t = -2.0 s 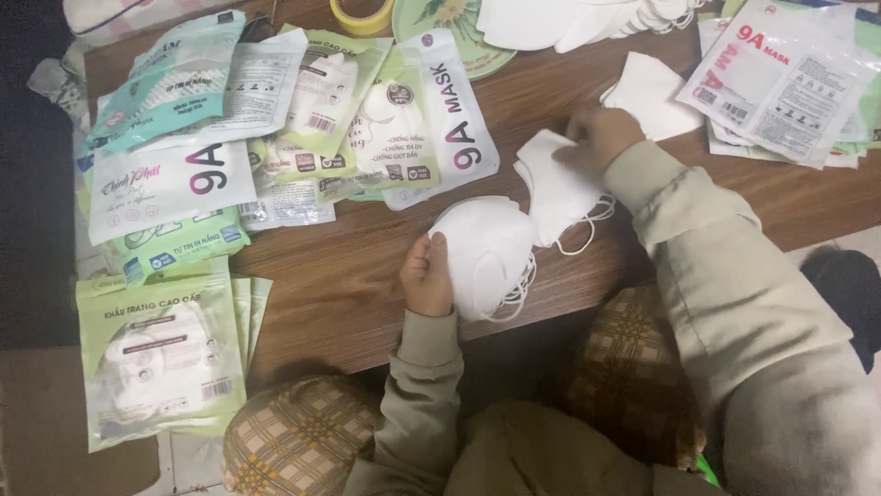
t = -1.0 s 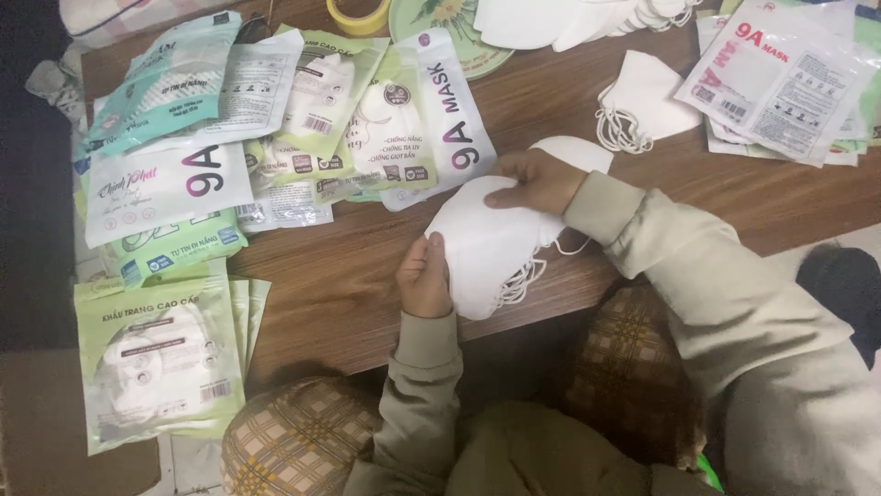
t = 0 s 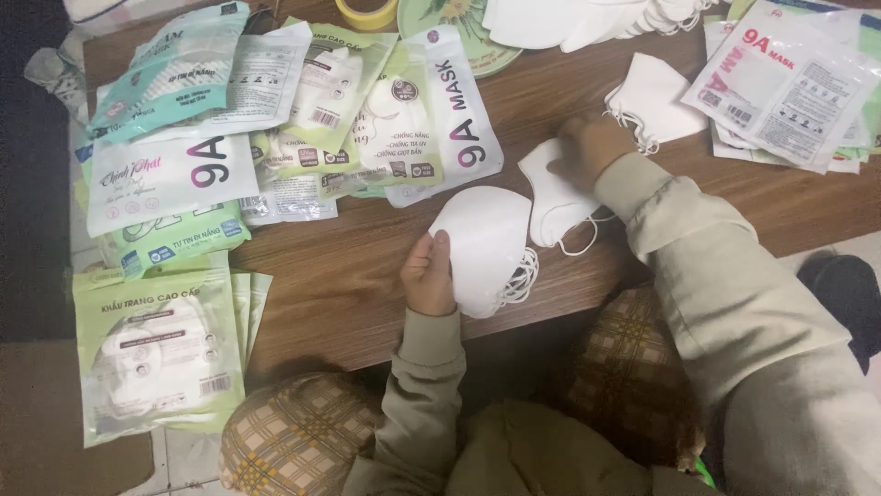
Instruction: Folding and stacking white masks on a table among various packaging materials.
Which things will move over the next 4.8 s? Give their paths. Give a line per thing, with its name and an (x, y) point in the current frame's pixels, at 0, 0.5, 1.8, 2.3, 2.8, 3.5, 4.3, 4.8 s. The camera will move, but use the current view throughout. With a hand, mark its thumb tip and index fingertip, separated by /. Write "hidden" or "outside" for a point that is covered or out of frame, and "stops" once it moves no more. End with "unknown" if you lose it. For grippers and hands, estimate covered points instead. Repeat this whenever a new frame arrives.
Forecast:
white folded mask: (560, 190) (562, 195) (546, 221) (499, 245) (489, 246) (489, 249) (485, 248) hidden
white folded mask: hidden hidden hidden (569, 171) (569, 171) (561, 183) (545, 141) (499, 250)
right hand: (552, 166)/(565, 136) (550, 170)/(571, 140) (524, 171)/(525, 160) (487, 213)/(491, 204) (511, 169)/(513, 171) (566, 171)/(580, 138) (564, 118)/(586, 87) (494, 223)/(490, 199)

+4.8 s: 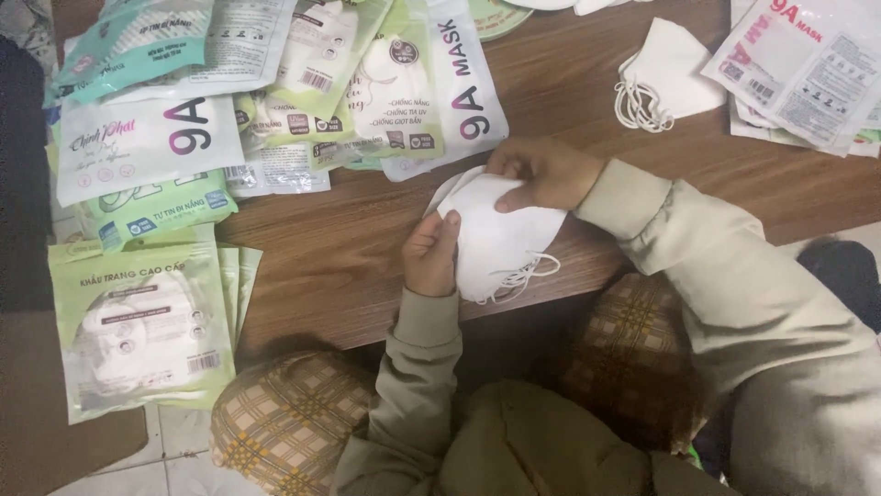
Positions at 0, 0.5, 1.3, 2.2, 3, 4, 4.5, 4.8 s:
stack of white masks: (485, 238) (486, 240) (412, 240) (419, 238) (420, 233) (439, 232) (463, 225) (470, 224)
smaller stack of white masks: hidden hidden (483, 243) (479, 241) (510, 227) (532, 207) (563, 165) (568, 168)
left hand: (455, 211)/(459, 205) (459, 213)/(463, 206) (391, 255)/(415, 223) (408, 198)/(429, 171) (416, 197)/(428, 182) (406, 214)/(411, 209) (417, 211)/(417, 203) (426, 212)/(429, 202)
right hand: (496, 202)/(493, 176) (487, 209)/(485, 177) (473, 205)/(471, 183) (471, 261)/(460, 221) (519, 232)/(509, 203) (513, 227)/(504, 184) (542, 165)/(561, 121) (546, 147)/(568, 83)

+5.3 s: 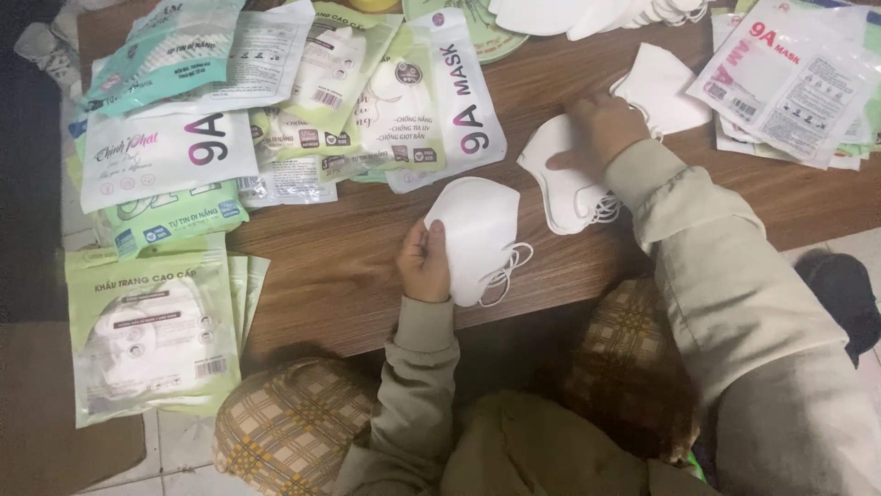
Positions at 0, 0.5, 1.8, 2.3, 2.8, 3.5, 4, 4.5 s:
white folded mask: (564, 172) (564, 172) (565, 173) (565, 172) (564, 153) (498, 226) (489, 242) (493, 242)
right hand: (546, 162)/(570, 112) (548, 167)/(580, 120) (565, 133)/(565, 116) (568, 123)/(563, 124) (574, 98)/(569, 93) (497, 176)/(493, 173) (493, 182)/(487, 176) (548, 158)/(561, 109)

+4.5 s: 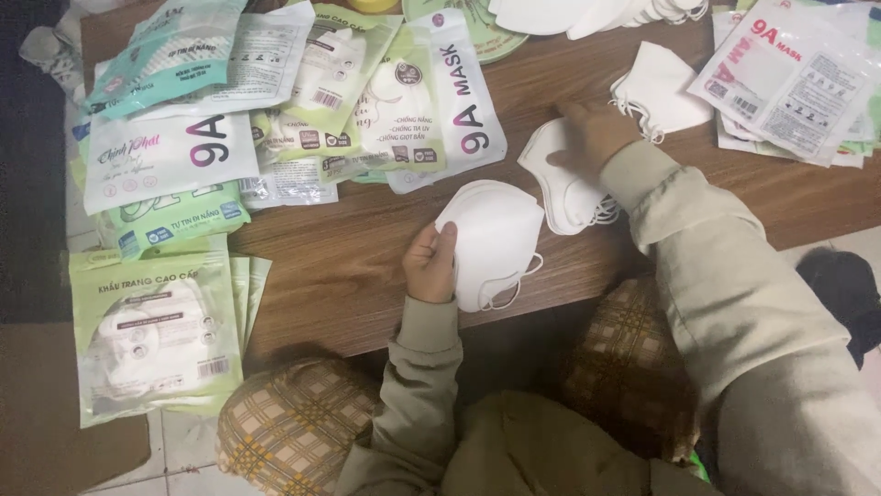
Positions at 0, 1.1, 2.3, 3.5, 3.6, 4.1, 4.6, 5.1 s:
white folded mask: (567, 172) (566, 160) (492, 245) (490, 245) (490, 245) (488, 244) hidden hidden
white folded mask: hidden hidden (571, 161) (564, 176) (564, 176) (570, 139) (499, 233) (490, 245)
right hand: (548, 157)/(561, 108) (574, 105)/(577, 102) (483, 191)/(484, 188) (553, 150)/(563, 122) (559, 134)/(561, 123) (590, 85)/(600, 82) (499, 182)/(497, 175) (484, 194)/(483, 193)

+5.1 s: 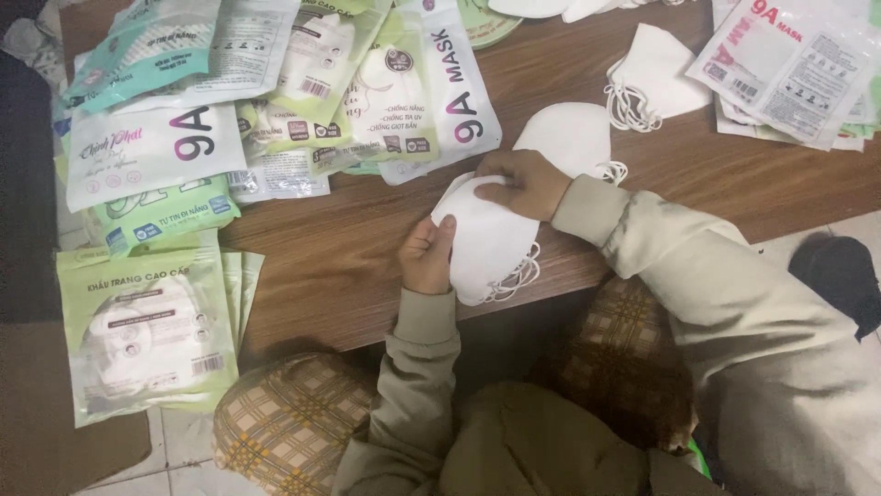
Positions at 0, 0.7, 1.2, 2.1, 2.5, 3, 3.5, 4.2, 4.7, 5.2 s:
white folded mask: (566, 147) (566, 147) (561, 164) (560, 169) (558, 166) (555, 106) (488, 235) (480, 240) stops
left hand: (450, 218)/(450, 212) (448, 220)/(448, 207) (446, 219)/(446, 206) (447, 217)/(447, 210) (447, 219)/(448, 211) (446, 219)/(446, 207) (447, 217)/(448, 210) (451, 228)/(418, 198) (456, 232)/(456, 212) (456, 234)/(456, 214)
right hand: (480, 184)/(478, 182) (545, 148)/(550, 94) (555, 122)/(560, 104) (547, 147)/(555, 114) (554, 128)/(557, 115) (608, 47)/(613, 44) (493, 179)/(488, 175) (547, 149)/(554, 104) (549, 148)/(561, 100) (555, 125)/(558, 108)

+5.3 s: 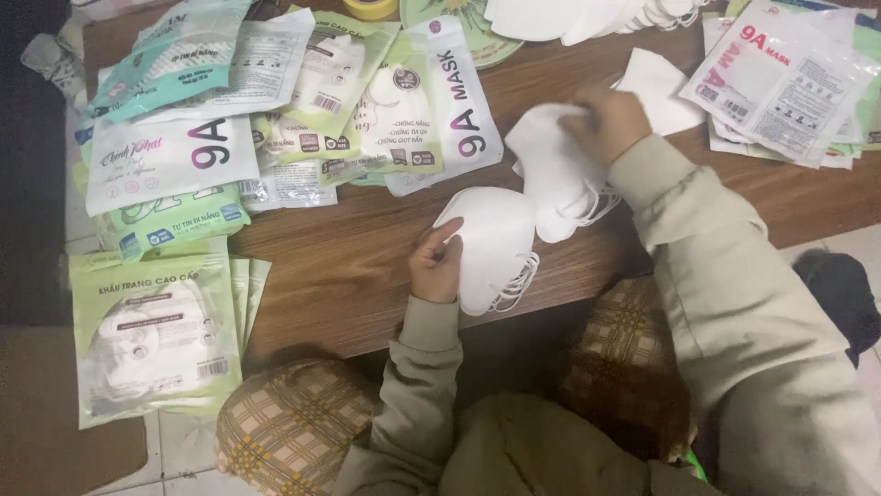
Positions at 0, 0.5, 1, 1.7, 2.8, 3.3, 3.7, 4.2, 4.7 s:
stack of white masks: (487, 248) (487, 250) (478, 245) (474, 241) (477, 248) (477, 242) (474, 238) stops
white folded mask: (555, 157) (505, 225) (491, 241) (495, 238) hidden hidden hidden hidden hidden
white folded mask: hidden hidden (555, 188) (554, 188) (500, 226) (480, 240) (473, 238) (469, 238) hidden
white folded mask: hidden hidden hidden hidden (625, 168) (625, 168) (625, 168) (609, 159) (564, 213)
left hand: (458, 239)/(459, 221) (448, 225)/(450, 217) (442, 223)/(436, 213) (437, 230)/(438, 212) (443, 226)/(446, 212) (444, 229)/(448, 215) (440, 231)/(442, 213) (435, 229)/(436, 212) (433, 227)/(437, 211)
right hand: (561, 119)/(568, 105) (505, 185)/(503, 175) (534, 159)/(538, 141) (553, 173)/(570, 142) (509, 181)/(508, 167) (488, 174)/(487, 173) (551, 163)/(563, 121) (576, 136)/(575, 131) (519, 196)/(510, 158)

